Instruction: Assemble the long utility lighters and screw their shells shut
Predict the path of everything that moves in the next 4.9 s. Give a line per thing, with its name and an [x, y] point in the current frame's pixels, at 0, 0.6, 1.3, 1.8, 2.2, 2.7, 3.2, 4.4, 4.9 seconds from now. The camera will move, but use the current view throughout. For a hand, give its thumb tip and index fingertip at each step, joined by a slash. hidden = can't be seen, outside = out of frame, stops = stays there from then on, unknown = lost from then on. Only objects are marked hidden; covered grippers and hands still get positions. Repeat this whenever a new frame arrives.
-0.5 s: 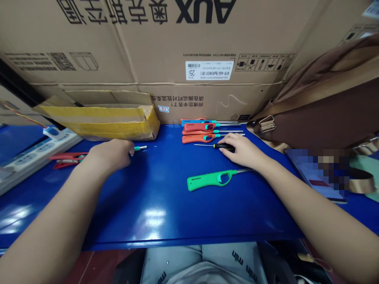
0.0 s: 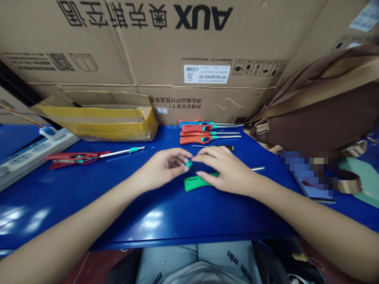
green utility lighter: [204, 181] [215, 178] [195, 167] [193, 161] [192, 157] [192, 157] [193, 157] [202, 168] [198, 162]
small teal plastic collar: [188, 164] [210, 164] [222, 145] [237, 138] [240, 135] [238, 137] [227, 141] [216, 163] [211, 159]
left hand: [188, 168]/[189, 160] [200, 181]/[202, 172] [182, 172]/[184, 168] [187, 169]/[176, 175] [189, 163]/[177, 173] [190, 165]/[179, 173] [189, 165]/[180, 174] [191, 178]/[187, 183] [191, 171]/[188, 172]
right hand: [200, 173]/[194, 163] [210, 166]/[210, 164] [222, 143]/[221, 144] [233, 134]/[233, 138] [238, 131]/[238, 134] [236, 133]/[236, 137] [226, 142]/[226, 144] [210, 167]/[209, 164] [218, 159]/[218, 161]

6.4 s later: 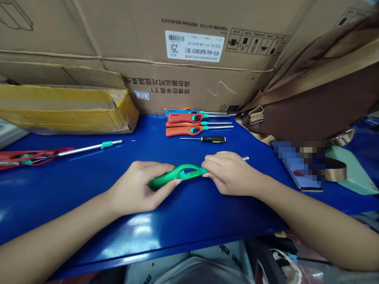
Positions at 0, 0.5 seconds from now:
green utility lighter: [191, 171] [197, 156]
small teal plastic collar: [203, 170] [210, 152]
left hand: [178, 181]/[179, 178] [176, 163]/[176, 162]
right hand: [204, 172]/[207, 175] [210, 154]/[208, 154]

